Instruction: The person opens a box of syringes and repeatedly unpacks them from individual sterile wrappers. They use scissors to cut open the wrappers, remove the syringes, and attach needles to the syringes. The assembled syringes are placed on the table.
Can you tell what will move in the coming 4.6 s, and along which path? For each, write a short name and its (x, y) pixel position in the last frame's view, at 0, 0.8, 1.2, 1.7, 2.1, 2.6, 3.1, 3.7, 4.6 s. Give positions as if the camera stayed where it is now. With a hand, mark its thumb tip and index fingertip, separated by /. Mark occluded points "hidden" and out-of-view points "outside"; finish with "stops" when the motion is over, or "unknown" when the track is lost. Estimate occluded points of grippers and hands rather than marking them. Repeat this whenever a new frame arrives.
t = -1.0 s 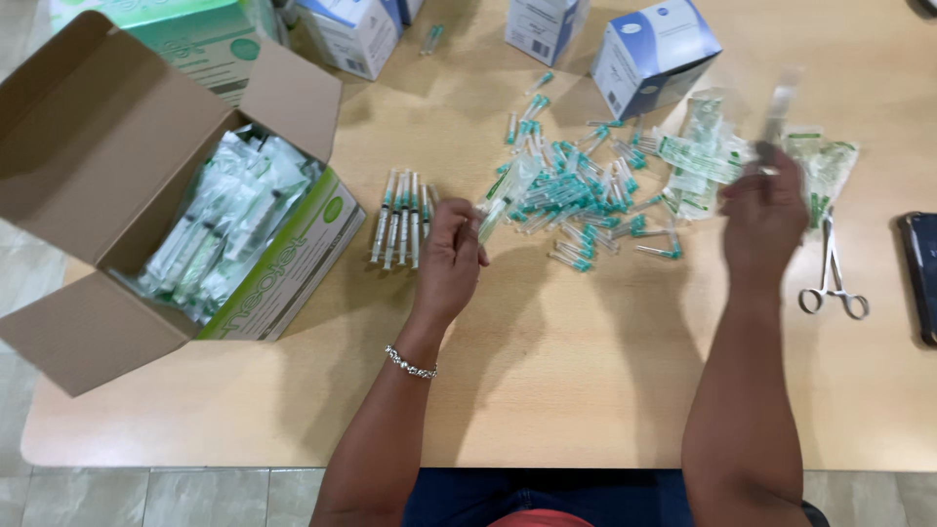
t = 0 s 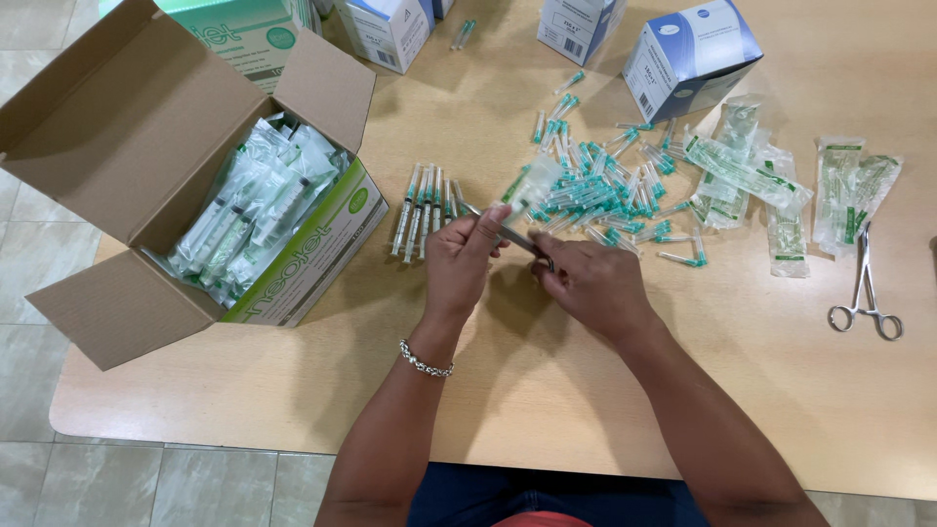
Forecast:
steel scissors: (512, 237) (557, 239) (557, 241) (603, 213) (648, 195) (560, 304) stops
syringe in clear and green wrapper: (520, 196) (500, 201) (501, 203) (524, 188) (579, 217) (486, 148) (618, 237) (579, 235) (547, 240)
left hand: (500, 208)/(511, 224) (485, 219)/(482, 200) (489, 224)/(485, 207) (496, 226)/(484, 193) (537, 268)/(548, 231) (460, 203)/(458, 187) (556, 257)/(553, 252) (530, 240)/(526, 243) (532, 242)/(526, 238)
right hand: (541, 264)/(538, 238) (557, 293)/(561, 286) (552, 294)/(563, 292) (543, 261)/(556, 243) (580, 224)/(589, 227) (597, 318)/(594, 307) (559, 256)/(568, 243) (603, 224)/(618, 219) (567, 246)/(578, 239)

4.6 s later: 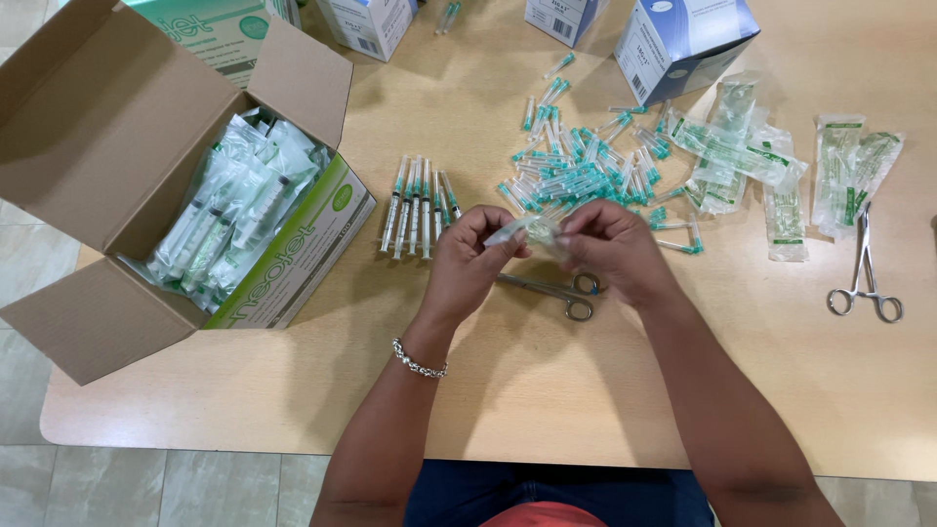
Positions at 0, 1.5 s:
syringe in clear and green wrapper: (539, 231) (578, 217)
right hand: (560, 237)/(571, 229) (593, 219)/(614, 210)

